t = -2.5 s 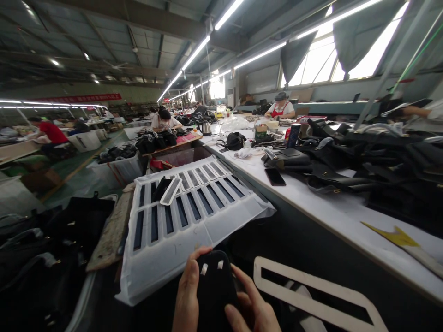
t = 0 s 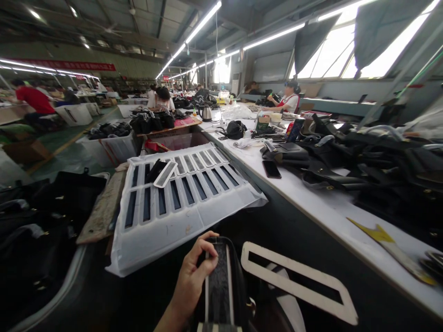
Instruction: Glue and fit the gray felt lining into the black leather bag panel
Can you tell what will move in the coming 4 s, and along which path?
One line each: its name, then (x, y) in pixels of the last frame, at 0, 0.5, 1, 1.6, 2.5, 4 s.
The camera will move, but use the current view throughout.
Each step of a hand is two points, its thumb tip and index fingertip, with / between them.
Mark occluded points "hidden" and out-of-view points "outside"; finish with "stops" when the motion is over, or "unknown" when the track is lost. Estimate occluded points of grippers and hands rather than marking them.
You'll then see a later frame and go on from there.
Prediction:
black leather bag: (223, 286) (216, 279) (215, 273) (213, 271) (210, 268) (209, 273)
left hand: (216, 257)/(217, 262) (193, 247)/(209, 234) (201, 243)/(206, 236) (210, 253)/(207, 235) (206, 262)/(199, 231) (210, 274)/(202, 237)

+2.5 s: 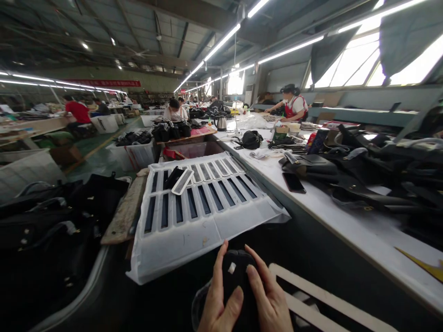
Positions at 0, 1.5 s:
left hand: (236, 284)/(224, 247) (240, 298)/(228, 253)
right hand: (251, 265)/(245, 248) (248, 263)/(244, 261)

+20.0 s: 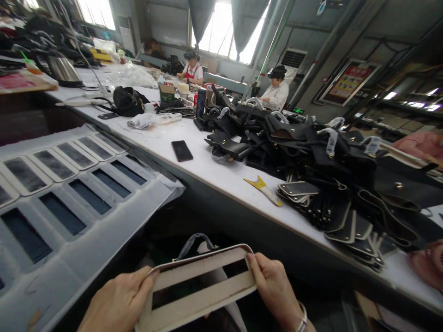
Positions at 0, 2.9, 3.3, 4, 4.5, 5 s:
black leather bag: (202, 300) hidden (171, 295) (171, 295) (171, 295) (191, 322)
beige slotted frame panel: (199, 284) hidden (166, 297) (166, 297) (166, 297) (188, 304)
gray felt insert with white rim and black pocket: hidden hidden outside (219, 275) (221, 251) (201, 267)

